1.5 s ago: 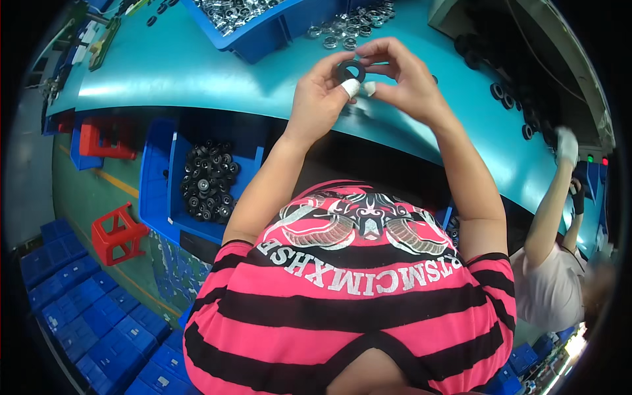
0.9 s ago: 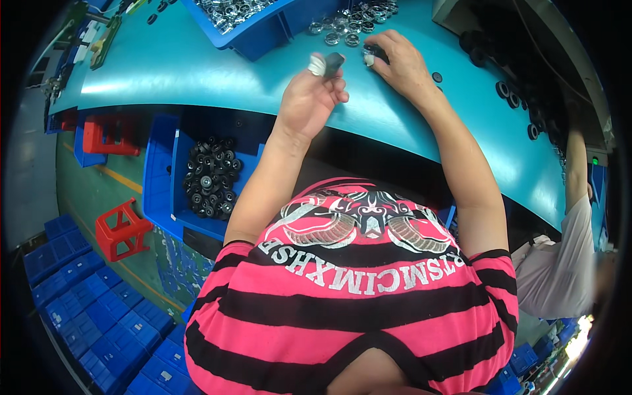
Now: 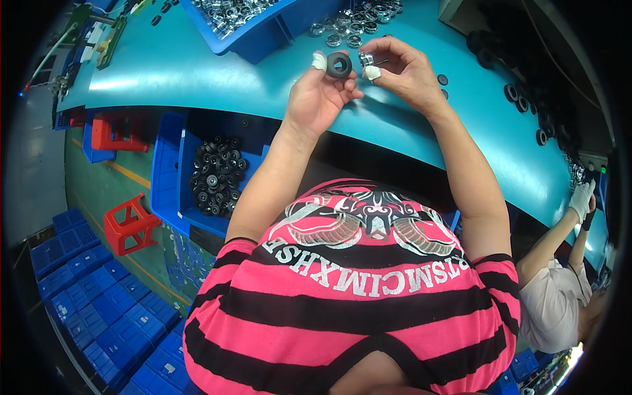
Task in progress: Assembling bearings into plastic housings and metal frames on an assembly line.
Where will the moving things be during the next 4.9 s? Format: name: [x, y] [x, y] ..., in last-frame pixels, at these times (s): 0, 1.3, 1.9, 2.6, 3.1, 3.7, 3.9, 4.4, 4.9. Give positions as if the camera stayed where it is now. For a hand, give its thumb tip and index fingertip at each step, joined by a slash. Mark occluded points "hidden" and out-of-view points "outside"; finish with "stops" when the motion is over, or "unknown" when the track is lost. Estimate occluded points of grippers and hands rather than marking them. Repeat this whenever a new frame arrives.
black rubber ring: [339, 65] [344, 65] [344, 64] [357, 64] [358, 64] [350, 69] [346, 71] [354, 78] hidden
chrome hub with axle: [366, 59] [347, 68] [347, 66] [359, 66] [361, 66] [354, 69] [350, 71] [357, 77] hidden
left hand: [313, 56]/[347, 56] [351, 68]/[354, 56] [348, 63]/[356, 53] [355, 78]/[356, 42] [360, 75]/[357, 45] [364, 80]/[353, 59] [365, 85]/[345, 64] [358, 86]/[352, 65] [182, 166]/[162, 162]
right hand: [366, 71]/[362, 51] [358, 83]/[347, 65] [358, 80]/[350, 60] [360, 69]/[354, 61] [361, 68]/[356, 61] [370, 61]/[358, 61] [369, 69]/[358, 62] [363, 81]/[355, 74] [483, 65]/[496, 52]

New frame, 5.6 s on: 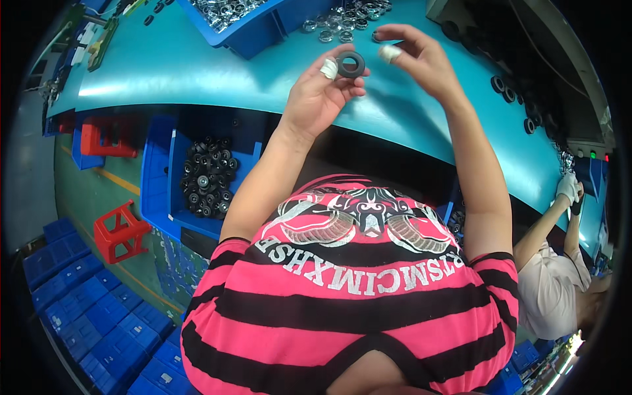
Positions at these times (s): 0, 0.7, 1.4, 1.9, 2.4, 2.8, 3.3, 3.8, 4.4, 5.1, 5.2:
black rubber ring: [350, 64] [350, 63] [336, 67] [337, 58] [337, 59] [332, 62] [335, 60] [331, 60] [331, 59] [349, 60] [349, 61]
chrome hub with axle: [377, 37] [374, 39] [372, 42] [359, 48] [347, 61] [337, 64] [336, 63] [334, 61] [333, 60] [350, 62] [350, 62]
left hand: [328, 61]/[351, 49] [327, 60]/[349, 47] [350, 83]/[338, 53] [322, 61]/[338, 49] [332, 60]/[346, 51] [337, 61]/[342, 54] [342, 62]/[344, 49] [338, 55]/[342, 50] [337, 61]/[339, 47] [349, 74]/[345, 44] [349, 74]/[345, 44]
right hand: [383, 54]/[379, 31] [372, 46]/[365, 31] [370, 51]/[365, 36] [364, 59]/[359, 41] [351, 72]/[343, 46] [346, 75]/[338, 38] [349, 69]/[342, 57] [345, 72]/[340, 60] [348, 70]/[344, 59] [354, 64]/[347, 55] [353, 65]/[348, 54]

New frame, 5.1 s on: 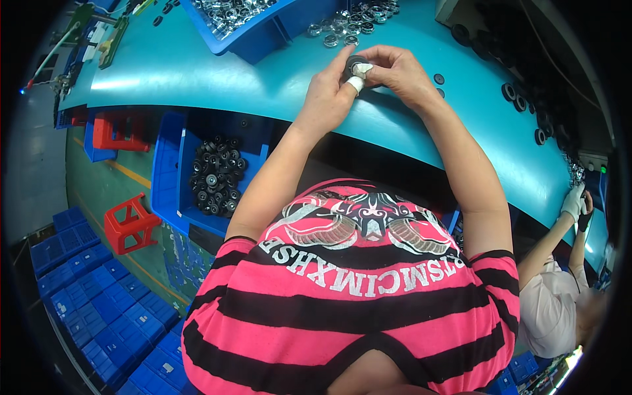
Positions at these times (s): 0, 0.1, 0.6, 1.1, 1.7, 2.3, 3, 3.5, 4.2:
black rubber ring: hidden hidden hidden hidden hidden hidden [409, 32] [344, 75] [339, 69]
chrome hub with axle: [351, 40] [351, 40] [351, 40] [351, 40] [351, 40] [351, 40] [351, 40] [358, 43] [361, 62]
left hand: [356, 81]/[353, 50] [356, 81]/[352, 50] [354, 81]/[351, 50] [353, 82]/[356, 51] [361, 81]/[358, 50] [354, 81]/[350, 52] [315, 106]/[313, 79] [338, 80]/[341, 57] [352, 89]/[338, 53]
right hand: [361, 71]/[355, 61] [361, 72]/[356, 60] [361, 72]/[356, 59] [359, 72]/[358, 61] [368, 64]/[356, 55] [368, 70]/[356, 59] [408, 47]/[409, 20] [355, 54]/[355, 37] [368, 64]/[354, 54]

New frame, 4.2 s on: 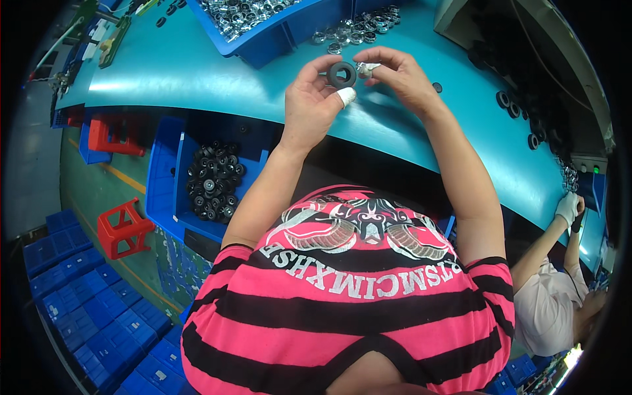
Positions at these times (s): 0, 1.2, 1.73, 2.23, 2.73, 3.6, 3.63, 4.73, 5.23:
chrome hub with axle: [362, 69] [356, 78] [355, 80] [353, 80] [350, 80] [349, 78] [349, 78] [342, 75] [342, 74]
left hand: [354, 94]/[341, 60] [335, 92]/[331, 66] [343, 93]/[334, 67] [338, 89]/[334, 63] [340, 87]/[339, 62] [344, 87]/[342, 64] [345, 87]/[343, 65] [344, 70]/[347, 60] [340, 72]/[346, 61]
right hand: [369, 71]/[355, 62] [354, 91]/[347, 71] [357, 92]/[347, 73] [355, 90]/[346, 71] [355, 88]/[345, 65] [355, 87]/[350, 69] stops

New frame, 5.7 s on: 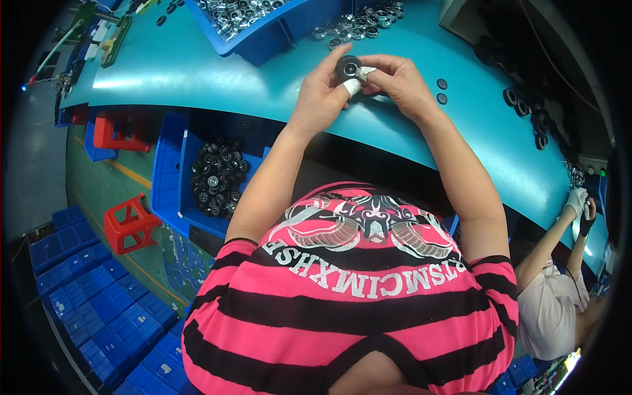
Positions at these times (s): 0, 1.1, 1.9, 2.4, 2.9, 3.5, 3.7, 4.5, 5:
black rubber ring: hidden hidden [451, 46] [351, 83] [345, 84] [335, 72] [338, 72] stops
chrome hub with axle: [371, 32] hidden hidden hidden [376, 34] [371, 53] [369, 60] [366, 68] [357, 69]
left hand: [359, 85]/[350, 48] [361, 94]/[344, 65] [338, 114]/[337, 90] [363, 101]/[351, 72] [354, 101]/[343, 71] [309, 66]/[344, 58] [312, 67]/[345, 57] unknown
right hand: [362, 74]/[353, 65] [372, 69]/[361, 64] [451, 50]/[450, 33] [379, 39]/[375, 27] [375, 39]/[371, 27] [380, 60]/[363, 44] [378, 69]/[362, 50] [368, 81]/[363, 56] [361, 84]/[355, 62]

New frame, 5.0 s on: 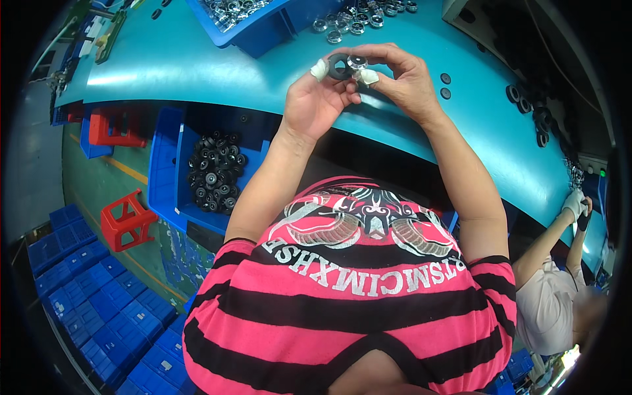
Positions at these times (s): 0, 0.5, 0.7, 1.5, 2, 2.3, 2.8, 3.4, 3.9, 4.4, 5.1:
black rubber ring: [340, 66] [344, 69] [343, 68] [339, 69] [344, 65] [344, 64] [347, 59] [355, 65] [356, 65] [356, 63] [360, 69]
chrome hub with axle: [357, 62] [351, 70] [350, 69] [341, 72] [345, 67] [345, 66] [349, 62] [359, 65] [361, 66] [358, 63] [362, 69]
left hand: [317, 60]/[348, 53] [325, 65]/[351, 55] [329, 67]/[350, 55] [345, 71]/[349, 56] [351, 65]/[354, 54] [349, 64]/[353, 56] [352, 61]/[353, 44] [363, 79]/[365, 51] [362, 80]/[367, 53] [364, 80]/[364, 50] [369, 87]/[370, 58]
right hand: [360, 78]/[355, 55] [356, 84]/[354, 69] [359, 83]/[356, 70] [357, 82]/[347, 63] [359, 79]/[353, 62] [359, 77]/[352, 59] [362, 73]/[354, 58] [366, 67]/[358, 60] [365, 67]/[361, 62] [370, 64]/[361, 57] [368, 71]/[360, 59]

